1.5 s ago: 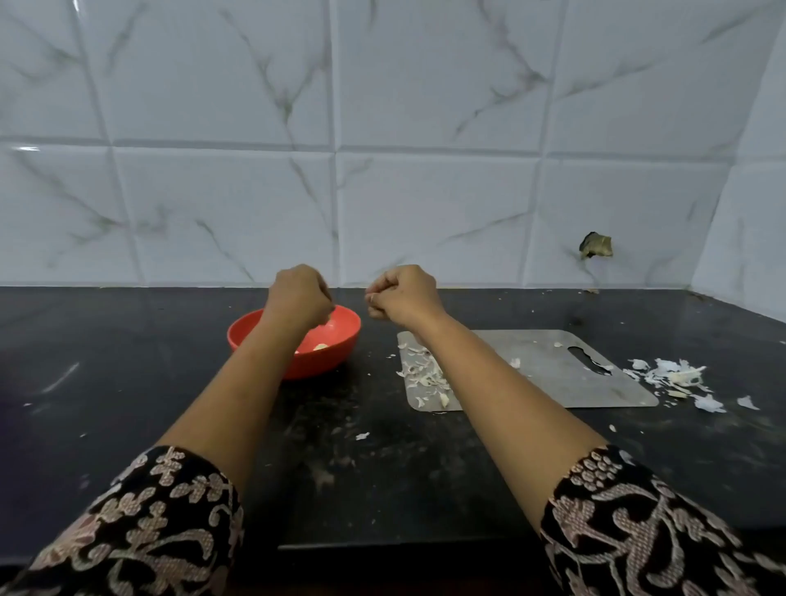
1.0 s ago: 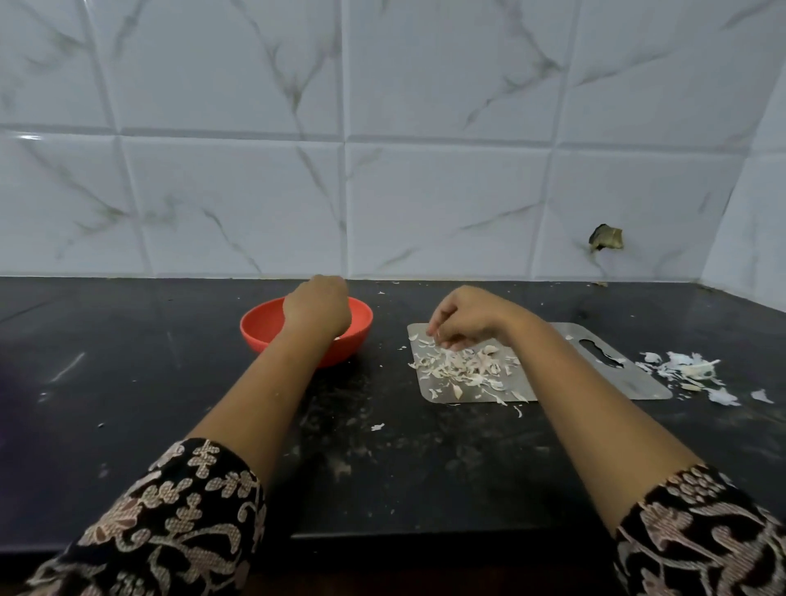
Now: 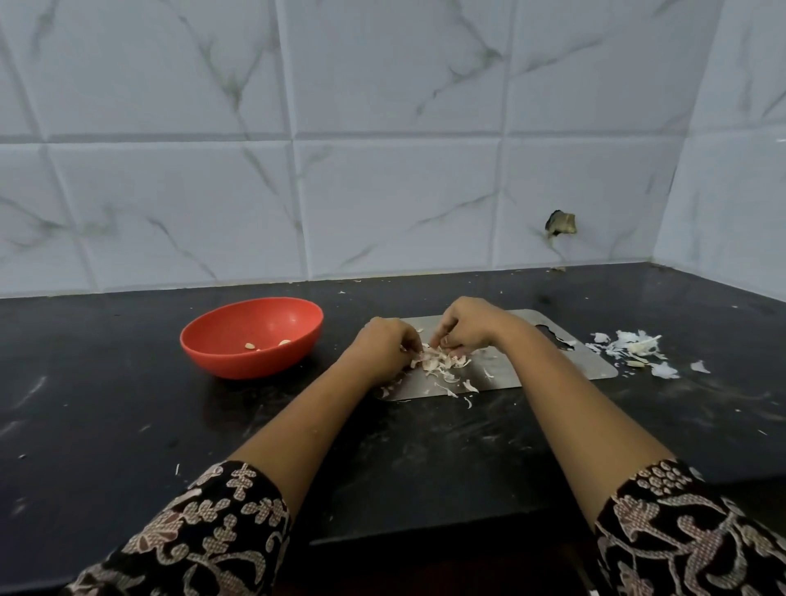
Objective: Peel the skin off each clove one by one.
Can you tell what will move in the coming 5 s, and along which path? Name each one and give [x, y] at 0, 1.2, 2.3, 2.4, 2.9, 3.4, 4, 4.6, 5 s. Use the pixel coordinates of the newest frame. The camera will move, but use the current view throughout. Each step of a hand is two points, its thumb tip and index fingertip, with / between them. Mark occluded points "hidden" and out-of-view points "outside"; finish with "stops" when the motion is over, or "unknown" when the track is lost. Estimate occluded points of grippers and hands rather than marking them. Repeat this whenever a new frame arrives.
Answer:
left hand: [410, 353]/[419, 349] [370, 322]/[392, 317] [391, 302]/[394, 319] [390, 304]/[393, 321] [390, 298]/[382, 317] [395, 301]/[390, 323] [394, 291]/[398, 317] [387, 306]/[388, 322] [394, 301]/[395, 322]
right hand: [450, 343]/[434, 347] [431, 316]/[416, 319] [402, 304]/[402, 319] [402, 304]/[400, 319] [407, 306]/[404, 320] [399, 306]/[396, 319] [404, 299]/[395, 314] [400, 325]/[405, 328] [407, 302]/[399, 310]

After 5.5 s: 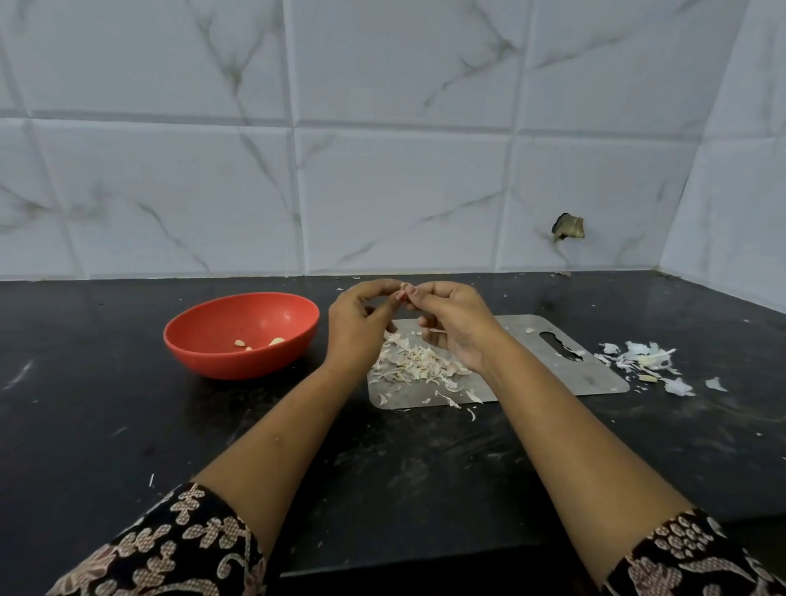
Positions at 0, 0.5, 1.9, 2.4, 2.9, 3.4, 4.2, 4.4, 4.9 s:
small garlic clove: [405, 289] [401, 311] [406, 304] [405, 303] [409, 306] [385, 289] [411, 297] stops
left hand: [400, 292]/[407, 286] [397, 305]/[399, 317] [392, 304]/[405, 299] [390, 300]/[403, 296] [394, 307]/[408, 305] [384, 289]/[389, 286] [409, 307]/[410, 307] [408, 307]/[410, 308] [403, 300]/[407, 302]
right hand: [405, 290]/[401, 298] [407, 301]/[408, 317] [413, 300]/[401, 314] [413, 300]/[403, 308] [418, 305]/[410, 316] [419, 315]/[407, 334] [410, 298]/[414, 297] [414, 296]/[414, 299] [410, 291]/[412, 303]

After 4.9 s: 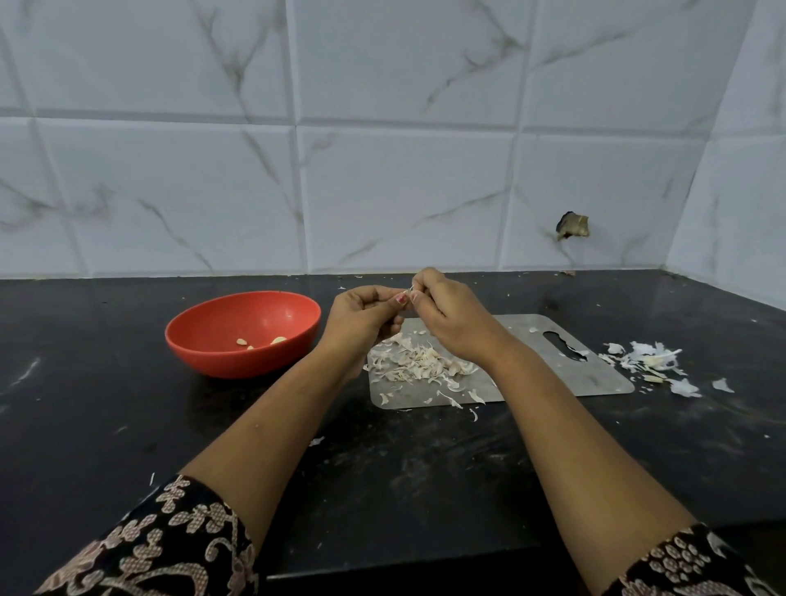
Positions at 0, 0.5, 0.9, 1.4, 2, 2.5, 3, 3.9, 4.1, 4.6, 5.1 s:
left hand: [405, 299]/[409, 301] [400, 300]/[404, 297] [405, 306]/[400, 305] [403, 304]/[404, 304] [405, 304]/[408, 303] [401, 299]/[404, 296] [397, 298]/[402, 308] [392, 291]/[398, 314] [397, 287]/[396, 307] [390, 290]/[398, 307] [395, 283]/[406, 282]
right hand: [412, 290]/[414, 302] [410, 309]/[411, 316] [414, 299]/[407, 306] [413, 298]/[406, 307] [414, 297]/[411, 308] [412, 293]/[412, 303] [406, 298]/[407, 302] [409, 297]/[407, 318] [408, 291]/[411, 311] [408, 293]/[405, 308] [402, 285]/[400, 287]

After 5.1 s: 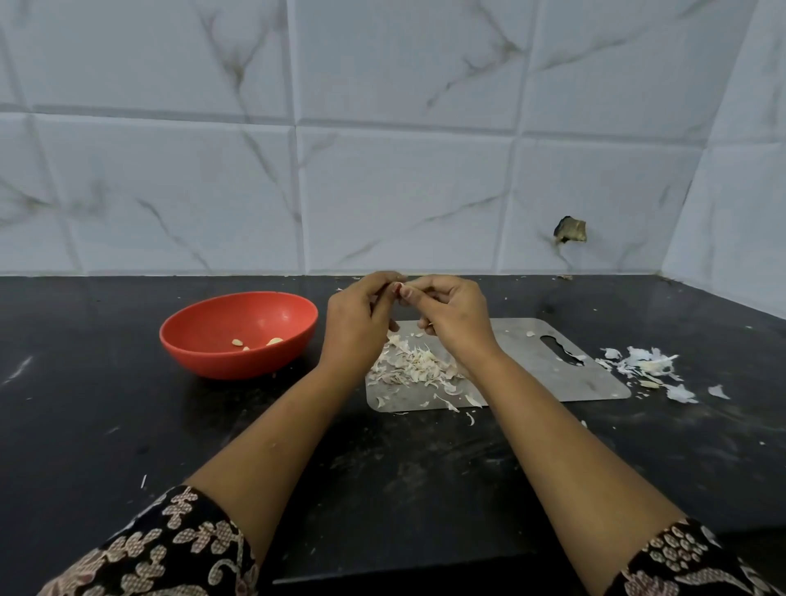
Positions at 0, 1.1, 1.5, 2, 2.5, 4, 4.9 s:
small garlic clove: [400, 286] [400, 293] [397, 293] [400, 294] [398, 299] [396, 303] [402, 309]
left hand: [392, 285]/[404, 284] [394, 291]/[400, 293] [394, 289]/[398, 300] [400, 287]/[400, 300] [397, 294]/[396, 302] [397, 305]/[397, 298] [398, 310]/[400, 307]
right hand: [400, 287]/[398, 289] [402, 295]/[404, 294] [397, 299]/[399, 294] [390, 299]/[399, 289] [392, 306]/[403, 306] [410, 307]/[404, 318] [406, 307]/[402, 314]

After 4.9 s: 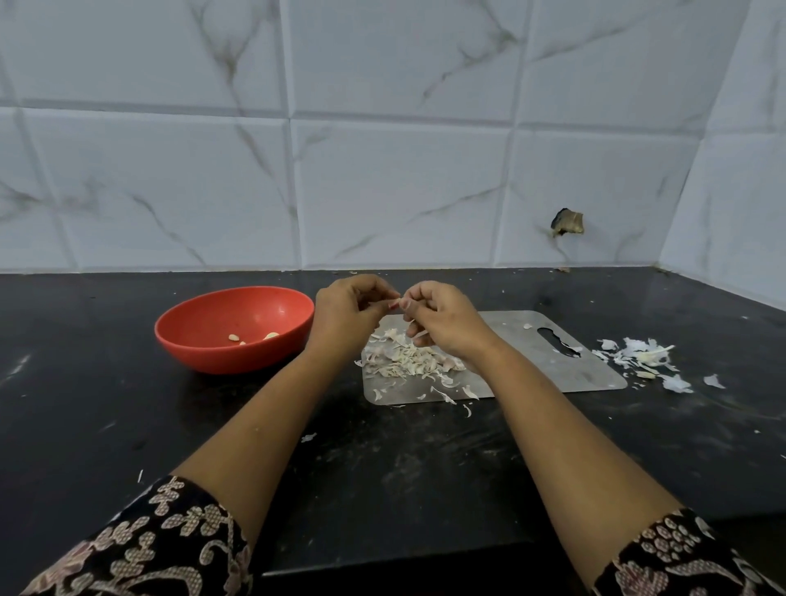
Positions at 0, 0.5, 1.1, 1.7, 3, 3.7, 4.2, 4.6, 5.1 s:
left hand: [395, 303]/[397, 300] [391, 296]/[393, 295] [391, 294]/[395, 292] [394, 294]/[399, 300] [281, 288]/[309, 279] [194, 296]/[215, 288] [284, 290]/[306, 279] [401, 357]/[413, 353] [414, 325]/[423, 320]
right hand: [402, 300]/[399, 307] [402, 299]/[396, 313] [398, 309]/[395, 296] [401, 301]/[403, 294] [406, 285]/[395, 291] [279, 310]/[267, 315] [403, 313]/[394, 313] [442, 361]/[428, 359] [436, 322]/[423, 318]

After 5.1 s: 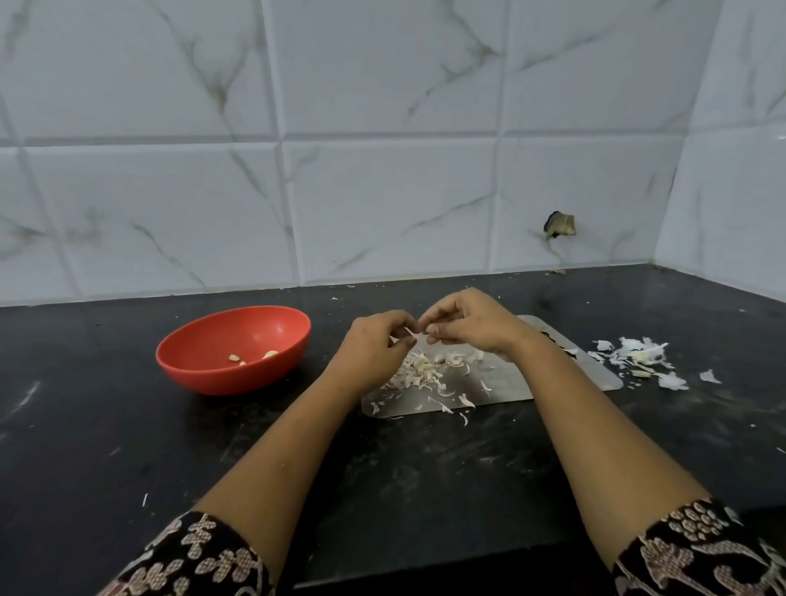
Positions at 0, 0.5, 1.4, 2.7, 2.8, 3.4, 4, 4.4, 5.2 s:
small garlic clove: [411, 332] [403, 319] [391, 317] [393, 314] [391, 312] [387, 309] [395, 303] [402, 309] [391, 318]
left hand: [409, 337]/[417, 331] [404, 316]/[400, 334] [386, 307]/[390, 338] [385, 303]/[393, 332] [383, 299]/[391, 327] [383, 310]/[396, 314] [392, 309]/[403, 307] [396, 312]/[402, 310] [382, 312]/[385, 316]
right hand: [430, 333]/[417, 329] [406, 320]/[397, 314] [394, 320]/[396, 340] [405, 315]/[399, 326] [405, 312]/[397, 323] [405, 318]/[400, 332] [393, 310]/[382, 315] [399, 311]/[402, 310] [404, 311]/[393, 313]

